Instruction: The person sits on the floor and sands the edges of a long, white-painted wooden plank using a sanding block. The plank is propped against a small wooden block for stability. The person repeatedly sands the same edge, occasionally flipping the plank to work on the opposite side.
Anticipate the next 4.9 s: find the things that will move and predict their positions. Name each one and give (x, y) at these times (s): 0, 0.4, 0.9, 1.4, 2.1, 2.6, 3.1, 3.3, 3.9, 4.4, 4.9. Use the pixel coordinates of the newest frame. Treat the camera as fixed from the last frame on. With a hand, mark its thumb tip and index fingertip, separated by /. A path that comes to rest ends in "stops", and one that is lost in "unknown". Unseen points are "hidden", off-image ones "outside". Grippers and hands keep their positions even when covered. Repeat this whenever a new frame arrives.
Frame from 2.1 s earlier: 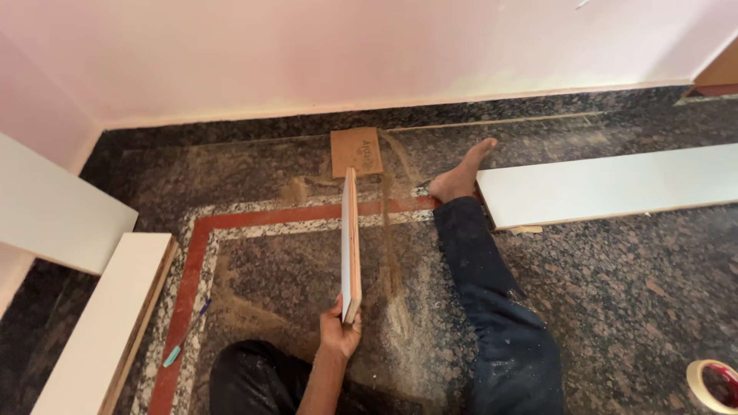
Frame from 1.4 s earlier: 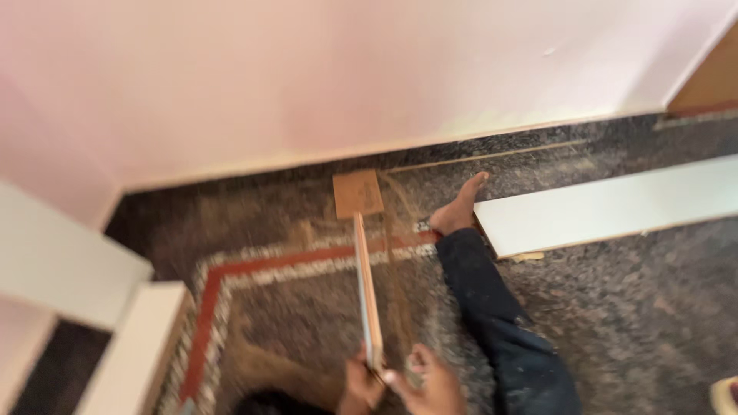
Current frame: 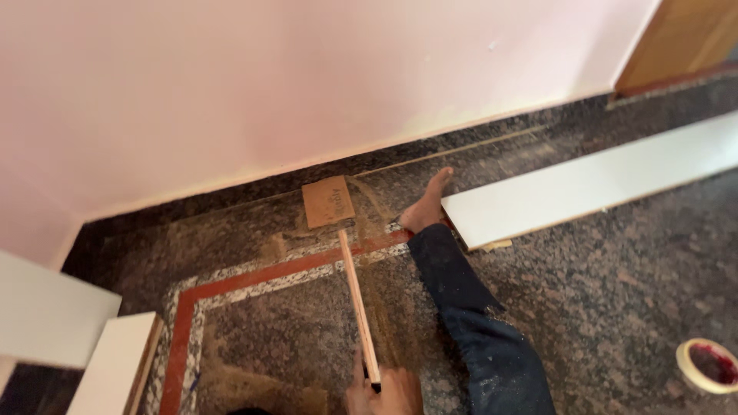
short white plywood plank: (360, 305) (357, 305) (354, 264) (346, 262) (353, 284) (342, 258) (336, 261) (335, 260) (337, 260) (337, 263) (332, 257)
blue and red hand plane: hidden hidden hidden hidden outside outside outside outside (501, 345) (379, 323) (359, 287)
left hand: (389, 363)/(373, 341) (386, 364)/(367, 339) (371, 316)/(354, 304) (364, 311)/(355, 311) (363, 309)/(348, 305) (365, 309)/(342, 293) (360, 311)/(337, 295) stops
right hand: (372, 387)/(379, 379) (384, 381)/(389, 371) (405, 364)/(413, 352) (413, 352)/(416, 350) outside (527, 301)/(539, 296) (402, 196)/(407, 199) (392, 195)/(393, 199) (422, 265)/(406, 270) (353, 319)/(377, 329) (346, 286)/(371, 297)

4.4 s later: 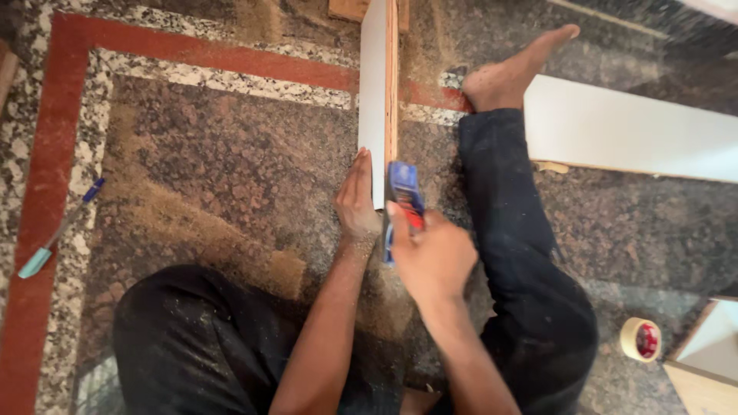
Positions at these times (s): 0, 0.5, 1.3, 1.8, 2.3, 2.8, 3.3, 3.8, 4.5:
short white plywood plank: (378, 98) (377, 85) (377, 91) (375, 89) (379, 91) (380, 95) (378, 89) stops
blue and red hand plane: (404, 210) (400, 151) (403, 121) (395, 74) (404, 155) (411, 230) (415, 213) (405, 135) (410, 187)
right hand: (397, 209)/(420, 232) (392, 147)/(418, 178) (392, 118)/(421, 144) (389, 69)/(422, 92) (393, 146)/(420, 174) (391, 211)/(410, 232) (396, 189)/(419, 213) (394, 133)/(421, 164) (391, 173)/(414, 202)

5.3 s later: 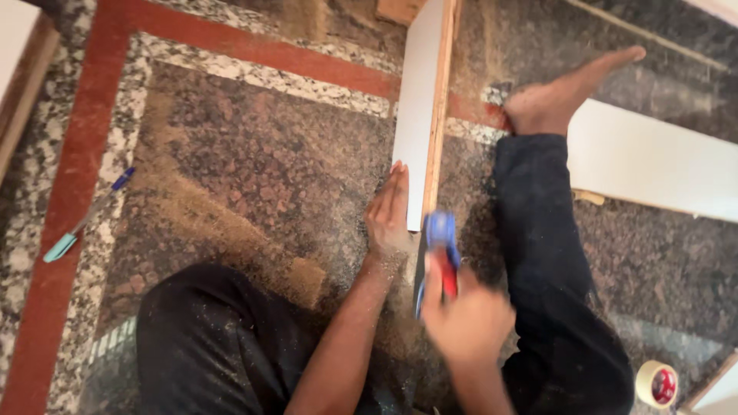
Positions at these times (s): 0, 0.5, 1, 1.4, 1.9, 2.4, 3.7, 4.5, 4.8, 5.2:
blue and red hand plane: (439, 261) (442, 240) (449, 94) (437, 220) (430, 268) (448, 171) (453, 107) (452, 196) (453, 110) (456, 61)
left hand: (425, 202)/(400, 168) (424, 204)/(400, 168) (420, 202)/(399, 167) (418, 195)/(398, 163) (410, 193)/(401, 170) (422, 203)/(399, 166) (429, 206)/(400, 163) (425, 205)/(404, 165) (422, 200)/(401, 162) (429, 206)/(406, 166)
right hand: (430, 253)/(450, 275) (433, 228)/(449, 253) (442, 93)/(465, 126) (434, 215)/(450, 240) (422, 255)/(441, 274) (439, 165)/(458, 193) (447, 103)/(468, 138) (447, 185)/(464, 215) (446, 101)/(467, 136) (448, 56)/(469, 84)

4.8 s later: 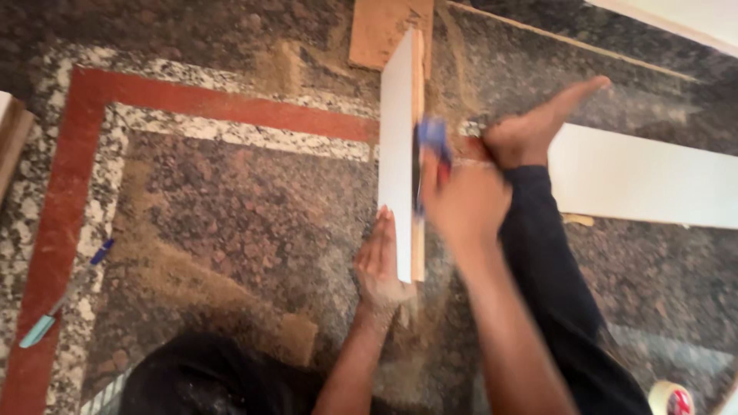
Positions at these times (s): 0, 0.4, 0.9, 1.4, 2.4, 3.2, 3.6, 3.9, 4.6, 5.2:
blue and red hand plane: (434, 159) (432, 113) (427, 75) (443, 234) (435, 84) (423, 47) (438, 170) (432, 53) (428, 36) (429, 121)
right hand: (425, 152)/(450, 183) (423, 110)/(447, 133) (418, 71)/(445, 92) (432, 223)/(455, 246) (428, 76)/(453, 92) (418, 42)/(441, 61) (428, 152)/(452, 175) (424, 49)/(448, 71) (423, 34)/(447, 53) (422, 110)/(444, 132)

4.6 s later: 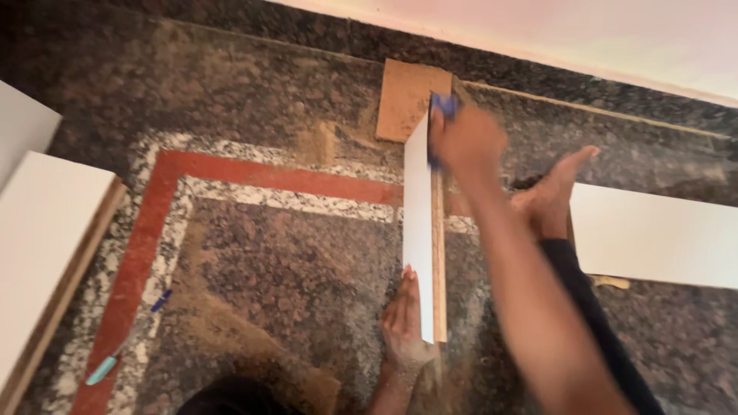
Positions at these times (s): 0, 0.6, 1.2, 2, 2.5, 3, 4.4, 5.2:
blue and red hand plane: (442, 121) (443, 193) (450, 253) (445, 225) (455, 342) (450, 280) (445, 192) (455, 198)
right hand: (437, 120)/(459, 134) (436, 185)/(459, 202) (442, 245)/(466, 275) (438, 222)/(461, 244) (445, 330)/(469, 353) (441, 278)/(467, 302) (439, 186)/(458, 201) (446, 192)/(469, 214)

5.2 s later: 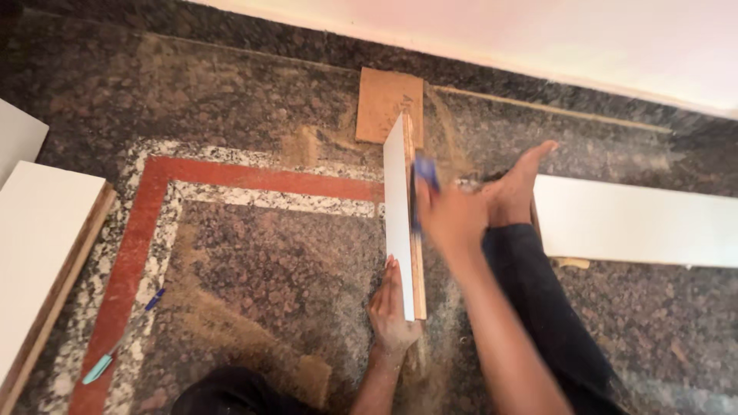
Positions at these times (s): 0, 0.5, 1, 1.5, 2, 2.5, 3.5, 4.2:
blue and red hand plane: (426, 187) (412, 103) (420, 147) (424, 221) (420, 147) (418, 109) (426, 201) (426, 193)
right hand: (416, 181)/(439, 201) (406, 92)/(428, 102) (413, 143)/(436, 160) (418, 209)/(442, 228) (413, 142)/(432, 158) (412, 103)/(431, 118) (423, 193)/(448, 211) (423, 186)/(446, 204)

